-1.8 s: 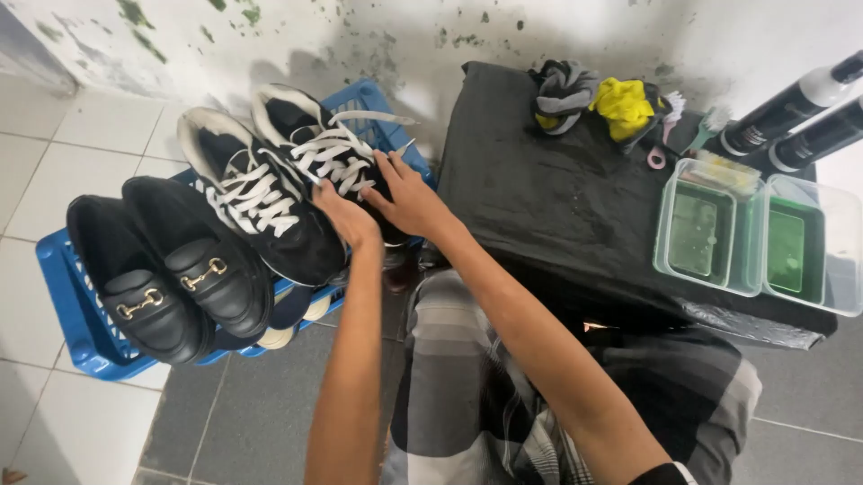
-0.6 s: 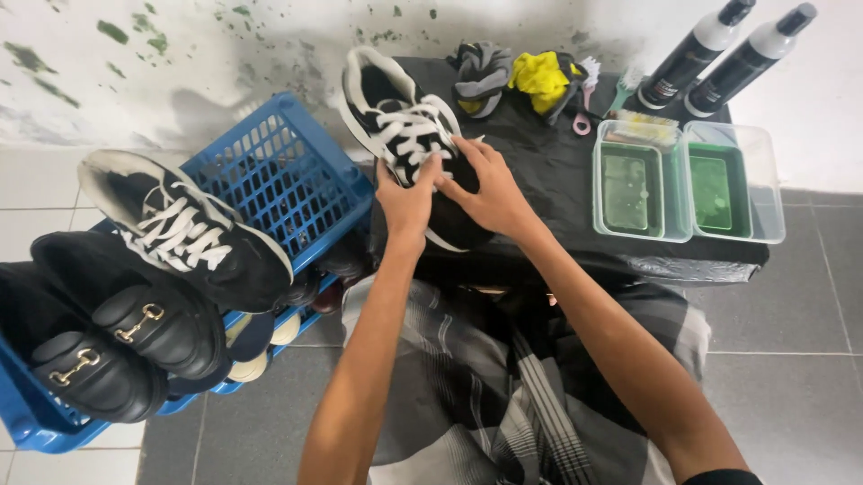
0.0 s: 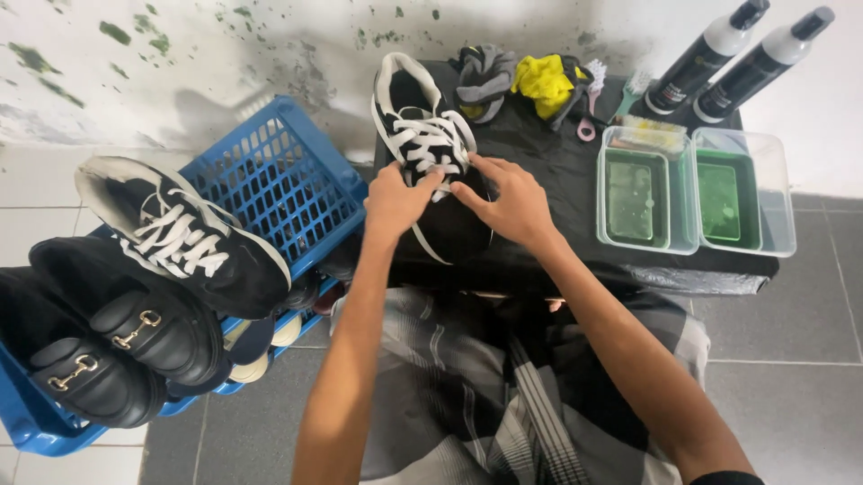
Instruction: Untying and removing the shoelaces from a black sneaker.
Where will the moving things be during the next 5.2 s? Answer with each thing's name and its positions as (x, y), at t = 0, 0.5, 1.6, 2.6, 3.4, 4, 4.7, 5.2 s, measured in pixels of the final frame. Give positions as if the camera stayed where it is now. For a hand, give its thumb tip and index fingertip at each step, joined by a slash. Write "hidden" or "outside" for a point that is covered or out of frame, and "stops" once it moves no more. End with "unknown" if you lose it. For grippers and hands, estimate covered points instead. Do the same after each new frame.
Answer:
black sneaker with white trim: (431, 155) (431, 165) (432, 165) (436, 173) (439, 175) (438, 173) stops
white shoelace: (430, 143) (432, 154) (437, 157) stops
left hand: (443, 170)/(400, 164) (400, 129)/(402, 97) (428, 138)/(427, 128) (427, 130)/(423, 133) (441, 132)/(441, 122) (413, 114)/(414, 93) (431, 125)/(430, 125) (443, 131)/(450, 105)
right hand: (454, 187)/(470, 157) (466, 131)/(463, 114) (449, 121)/(448, 113) (439, 154)/(437, 116) (446, 146)/(446, 115) stops

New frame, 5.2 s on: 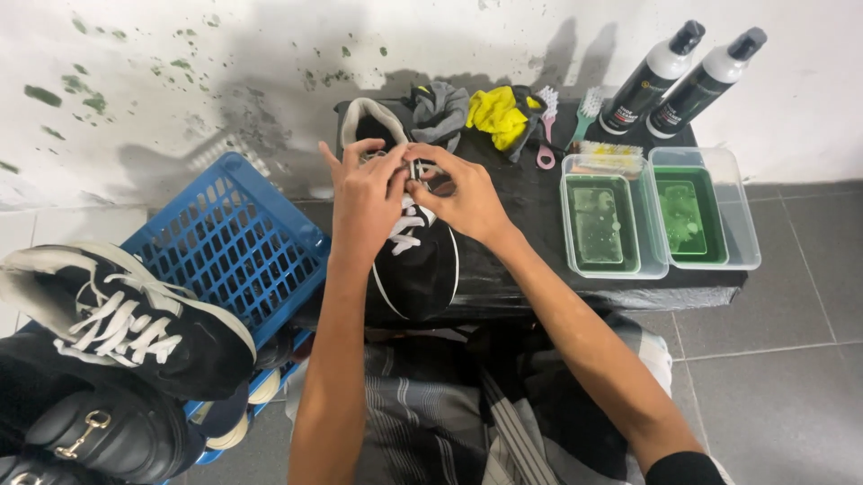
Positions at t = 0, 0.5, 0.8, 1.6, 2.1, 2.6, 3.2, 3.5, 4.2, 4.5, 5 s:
white shoelace: (409, 202) (398, 203) (396, 203) (389, 197) (390, 198) (386, 194) (359, 191) (378, 193) (366, 187) (359, 195) (385, 206)
left hand: (405, 174)/(409, 148) (361, 152)/(365, 167) (355, 143)/(360, 149) (353, 151)/(318, 104) (371, 199)/(349, 168) (347, 184)/(351, 184) (302, 173)/(266, 169) (354, 186)/(362, 143) (320, 146)/(306, 154) (236, 163)/(228, 167) (324, 173)/(329, 165)
right hand: (410, 187)/(406, 156) (411, 187)/(412, 160) (411, 186)/(412, 156) (424, 193)/(400, 165) (420, 183)/(398, 156) (418, 181)/(401, 158) (415, 180)/(400, 154) (416, 189)/(404, 152) (415, 179)/(398, 152) (414, 177)/(398, 152) (400, 175)/(396, 182)

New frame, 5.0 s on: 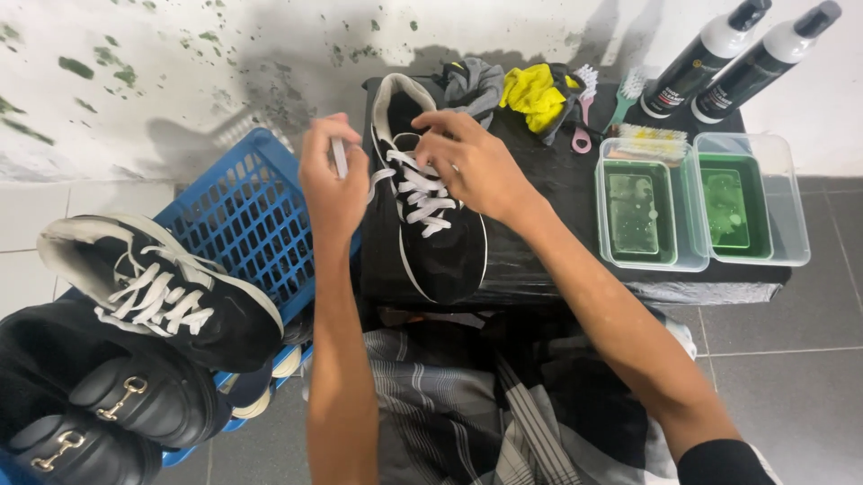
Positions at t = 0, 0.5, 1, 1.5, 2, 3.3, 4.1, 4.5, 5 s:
white shoelace: (411, 186) (418, 191) (434, 173) (417, 184) (444, 160) (416, 185) (442, 181) (434, 177) (433, 174)
left hand: (349, 150)/(354, 141) (411, 166)/(382, 177) (405, 160)/(381, 161) (407, 158)/(383, 165) (400, 167)/(383, 161) (396, 162)/(381, 167) (387, 160)/(369, 130) (397, 155)/(392, 147) (398, 141)/(381, 175)
right hand: (428, 153)/(422, 160) (416, 176)/(419, 172) (460, 121)/(443, 129) (413, 159)/(417, 155) (515, 75)/(514, 79) (411, 164)/(416, 153) (433, 84)/(436, 101) (468, 38)/(457, 43) (485, 151)/(478, 129)

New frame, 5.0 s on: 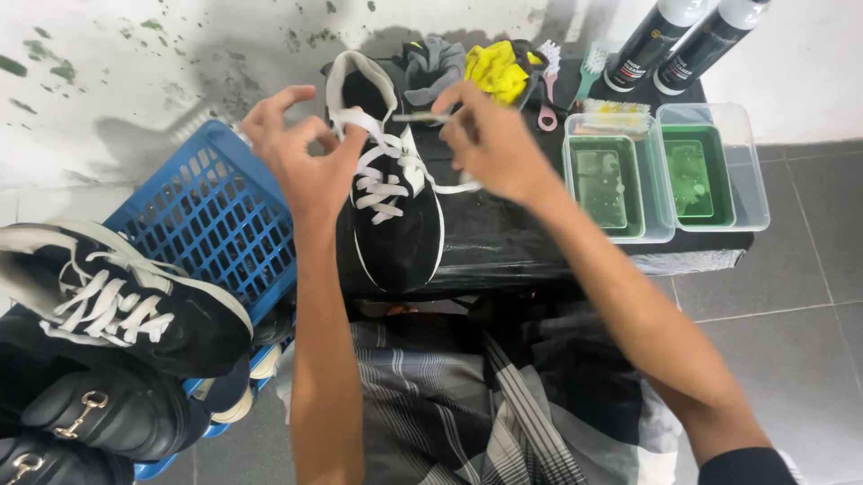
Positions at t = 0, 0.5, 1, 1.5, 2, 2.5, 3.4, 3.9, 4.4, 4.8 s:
left hand: (354, 126)/(339, 162) (384, 156)/(374, 158) (384, 163)/(376, 161) (371, 176)/(364, 174) (355, 176)/(360, 179) (384, 165)/(385, 168) (396, 174)/(382, 172) (392, 175)/(377, 174) (401, 178)/(386, 176) (391, 175)/(381, 159)
right hand: (446, 132)/(437, 110) (389, 187)/(408, 154) (388, 175)/(398, 134) (425, 135)/(421, 137) (412, 176)/(423, 179) (417, 169)/(412, 166) (408, 179)/(406, 164) (418, 170)/(394, 158) (412, 167)/(401, 165) (412, 165)/(407, 164)

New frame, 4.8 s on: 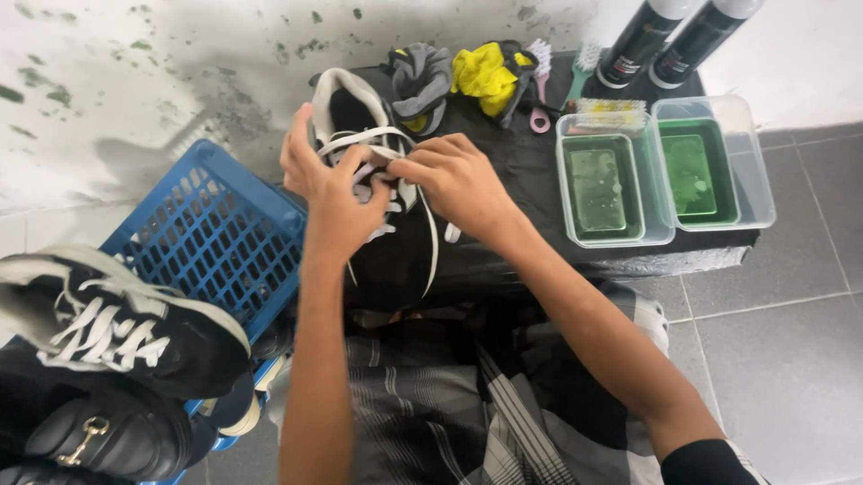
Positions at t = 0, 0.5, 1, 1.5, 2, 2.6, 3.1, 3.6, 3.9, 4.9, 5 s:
white shoelace: (380, 162) (383, 163) (383, 164) (368, 166) (378, 159) (366, 159) (387, 169) (361, 175) (388, 167) (377, 176) (376, 174)
left hand: (381, 181)/(369, 166) (380, 171)/(367, 182) (387, 188)/(386, 162) (339, 157)/(333, 166) (385, 177)/(380, 173) (373, 177)/(370, 159) (380, 166)/(373, 183) (284, 160)/(271, 139) (382, 170)/(381, 172) (314, 148)/(321, 161) (312, 156)/(323, 175)
right hand: (399, 171)/(394, 170) (394, 179)/(394, 171) (403, 186)/(392, 166) (403, 179)/(397, 165) (421, 175)/(397, 161) (425, 176)/(396, 152) (428, 170)/(389, 165) (435, 158)/(398, 160) (438, 161)/(400, 160) (436, 159)/(403, 159) (430, 169)/(407, 164)

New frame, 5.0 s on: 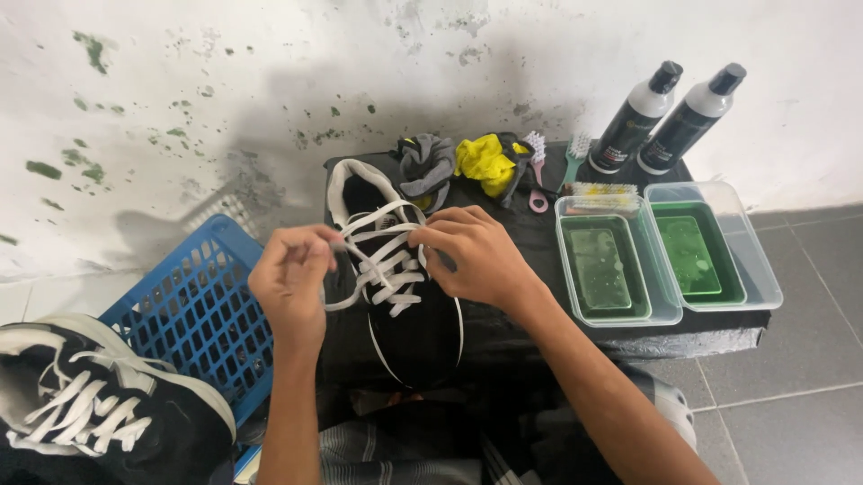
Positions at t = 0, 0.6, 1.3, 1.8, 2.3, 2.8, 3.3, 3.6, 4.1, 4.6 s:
left hand: (323, 238)/(332, 254) (380, 234)/(376, 240) (366, 243)/(349, 217) (364, 240)/(324, 242) (362, 237)/(345, 248) (358, 237)/(348, 240) (360, 243)/(351, 241) (356, 238)/(350, 239) (361, 237)/(355, 240) (365, 239)/(357, 239)
right hand: (431, 247)/(409, 243) (416, 250)/(413, 217) (394, 249)/(398, 220) (403, 247)/(410, 252) (368, 252)/(371, 236) (400, 262)/(403, 267) (362, 256)/(368, 248) (378, 258)/(385, 258) (410, 257)/(411, 243) (379, 196)/(395, 237)

